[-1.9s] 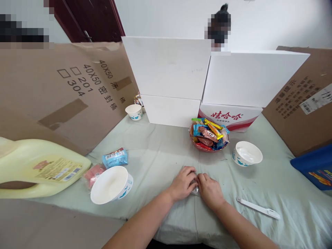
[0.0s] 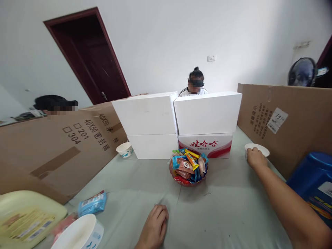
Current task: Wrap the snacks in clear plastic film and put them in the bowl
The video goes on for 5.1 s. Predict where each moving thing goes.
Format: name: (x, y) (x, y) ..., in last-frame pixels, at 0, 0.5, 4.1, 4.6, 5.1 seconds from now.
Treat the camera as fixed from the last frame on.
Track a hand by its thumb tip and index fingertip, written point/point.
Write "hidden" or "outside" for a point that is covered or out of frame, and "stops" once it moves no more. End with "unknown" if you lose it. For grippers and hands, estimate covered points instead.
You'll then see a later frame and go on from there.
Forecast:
small white paper bowl with blue print: (257, 151) (238, 134) stops
small white paper bowl with blue print: (124, 150) (124, 150) (124, 150) (124, 150) (196, 176)
white square dish: hidden hidden (121, 151) (118, 161) (124, 180)
white chocolate pie packet: hidden hidden (120, 150) (121, 157) (127, 175)
clear plastic film: hidden hidden (120, 150) (121, 157) (127, 175)
pink snack packet in film: hidden hidden (122, 141) (120, 149) (120, 167)
yellow and black snack packet in film: hidden hidden hidden (106, 158) (103, 180)
left hand: (162, 222)/(168, 222) (161, 222)/(168, 222) (131, 156)/(129, 154) (134, 165)/(133, 162) (143, 187)/(142, 182)
right hand: (250, 154)/(248, 152) (206, 180)/(204, 170) unknown

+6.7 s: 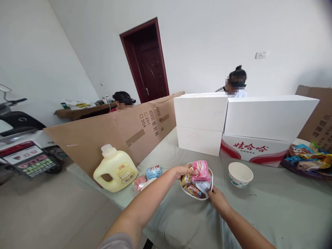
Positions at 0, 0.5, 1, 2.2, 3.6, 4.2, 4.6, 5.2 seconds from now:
white square dish: (197, 185) (197, 176) (188, 158) (227, 175) stops
white pen-shaped cutter: hidden hidden hidden hidden outside (297, 245) outside outside
small yellow-orange snack packet: hidden hidden hidden (196, 171) (241, 221) (236, 218) (241, 220) (239, 218)
clear plastic film: hidden hidden hidden (196, 171) (242, 221) (236, 218) (241, 220) (244, 221)
white chocolate pie packet: (204, 186) (199, 174) (184, 183) stops
clear plastic film: (204, 186) (199, 174) (184, 183) stops
pink snack packet in film: (200, 170) (193, 161) hidden (176, 167) stops
yellow and black snack packet in film: (186, 178) (181, 173) hidden (164, 171) stops
left hand: (198, 174)/(198, 168) (190, 166)/(192, 161) unknown
right hand: (205, 190)/(203, 189) (205, 176)/(206, 164) (186, 165)/(188, 156) (239, 176)/(236, 181) outside outside/(290, 244) (246, 230)/(243, 210) outside

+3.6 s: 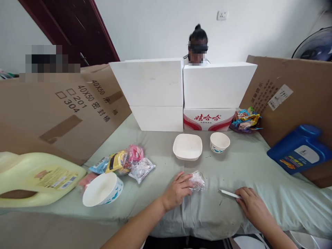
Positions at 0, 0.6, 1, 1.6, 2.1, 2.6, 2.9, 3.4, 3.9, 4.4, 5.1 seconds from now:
white pen-shaped cutter: (236, 196) (230, 185) (242, 190) stops
small yellow-orange snack packet: (197, 182) (192, 182) (197, 181) (194, 181) (192, 181) (190, 182) (191, 182) (195, 183) (197, 178) (188, 149) (188, 149)
clear plastic film: (197, 182) (192, 182) (197, 181) (197, 182) (193, 177) (191, 180) (191, 179) (189, 187) (186, 186) (193, 190) (190, 198)
left hand: (189, 189)/(193, 195) (179, 186)/(186, 186) (193, 182)/(195, 185) (180, 206)/(183, 207) (182, 181)/(186, 174) (178, 183)/(181, 181) (178, 187)/(182, 182) (179, 212)/(182, 212) (180, 192)/(183, 184) (179, 200)/(182, 187) (175, 178)/(174, 166)
right hand: (237, 195)/(235, 195) (232, 186)/(228, 183) (200, 188)/(198, 173) (207, 204)/(205, 205) (202, 181)/(197, 176) (198, 179)/(194, 178) (199, 178)/(195, 178) (203, 175)/(202, 178) (198, 180)/(191, 171) (183, 178)/(178, 166) (203, 182)/(205, 168)

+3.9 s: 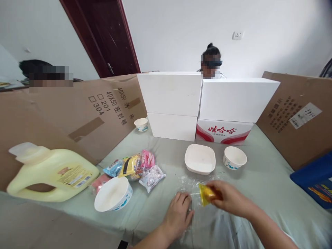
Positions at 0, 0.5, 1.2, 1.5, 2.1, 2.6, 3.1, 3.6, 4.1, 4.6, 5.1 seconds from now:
small yellow-orange snack packet: (209, 194) (200, 160) stops
clear plastic film: (197, 202) (205, 209) (201, 218) (204, 217) (203, 208) (200, 209) (198, 210) (195, 210) (199, 212) (203, 209) (203, 206)
left hand: (190, 208)/(194, 199) (189, 218)/(193, 203) (185, 191)/(185, 178) outside/(184, 247) (176, 192)/(176, 188) (175, 189)/(177, 181) (209, 235)/(215, 206) (187, 216)/(187, 190) (166, 236)/(174, 227) (173, 209)/(173, 214) (178, 189)/(178, 190)
right hand: (213, 198)/(204, 186) (195, 193)/(190, 178) (216, 200)/(218, 184) outside/(229, 234) (232, 214)/(231, 208) (227, 207)/(226, 198) (231, 197)/(229, 194) (206, 217)/(210, 195) outside/(218, 228) (238, 229)/(232, 226) (233, 209)/(233, 205)

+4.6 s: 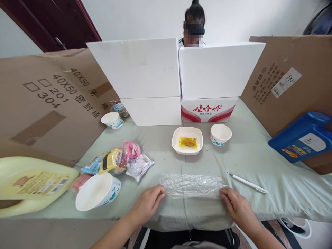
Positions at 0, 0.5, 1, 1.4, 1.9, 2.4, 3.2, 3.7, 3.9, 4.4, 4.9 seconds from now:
clear plastic film: (192, 186) (193, 183) (195, 184) (200, 195) (190, 197) (186, 194) (188, 188) (196, 200) (193, 192) (188, 190) (192, 186)
left hand: (163, 193)/(164, 196) (168, 174)/(168, 174) (186, 198)/(184, 174) (198, 209)/(199, 193) (196, 225)/(191, 194) (177, 191)/(181, 189) (187, 192)/(188, 176) (190, 194)/(193, 190) (191, 198)/(195, 191) (181, 192)/(187, 181) (189, 194)/(190, 186)
right hand: (224, 195)/(219, 194) (219, 180)/(219, 176) (204, 201)/(208, 175) (230, 218)/(223, 206) (206, 196)/(201, 197) (183, 180)/(179, 175) (196, 219)/(188, 201) (200, 218)/(194, 215) (199, 213)/(192, 215) (188, 180)/(190, 183) (199, 169)/(199, 169)

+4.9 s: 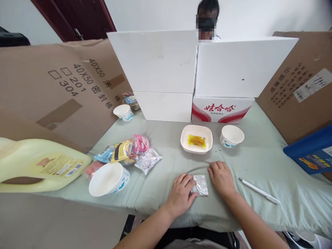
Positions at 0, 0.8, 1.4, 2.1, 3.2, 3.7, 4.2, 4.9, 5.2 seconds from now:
white pen-shaped cutter: (259, 191) (259, 191) (249, 180) (213, 185) (261, 193) stops
white chocolate pie packet: (148, 160) (148, 160) (153, 159) (202, 183) (195, 182) (195, 182) (195, 174) (194, 142) (194, 148)
clear plastic film: (148, 160) (148, 160) (153, 159) (202, 183) (200, 184) (197, 196) (199, 192) (189, 183) (193, 188)
left hand: (195, 193)/(197, 185) (193, 196)/(195, 188) (152, 165)/(149, 156) (203, 195)/(196, 177) (172, 182)/(173, 172) (195, 225)/(198, 225) (195, 190)/(204, 183) (189, 144)/(190, 138) (200, 175)/(202, 170)
right hand: (207, 169)/(207, 168) (223, 135)/(225, 134) (243, 172)/(241, 170) (212, 187)/(205, 182) (227, 188)/(226, 178) (213, 206)/(211, 213) (208, 206)/(204, 188) (204, 206)/(205, 177) (204, 205)/(205, 177)

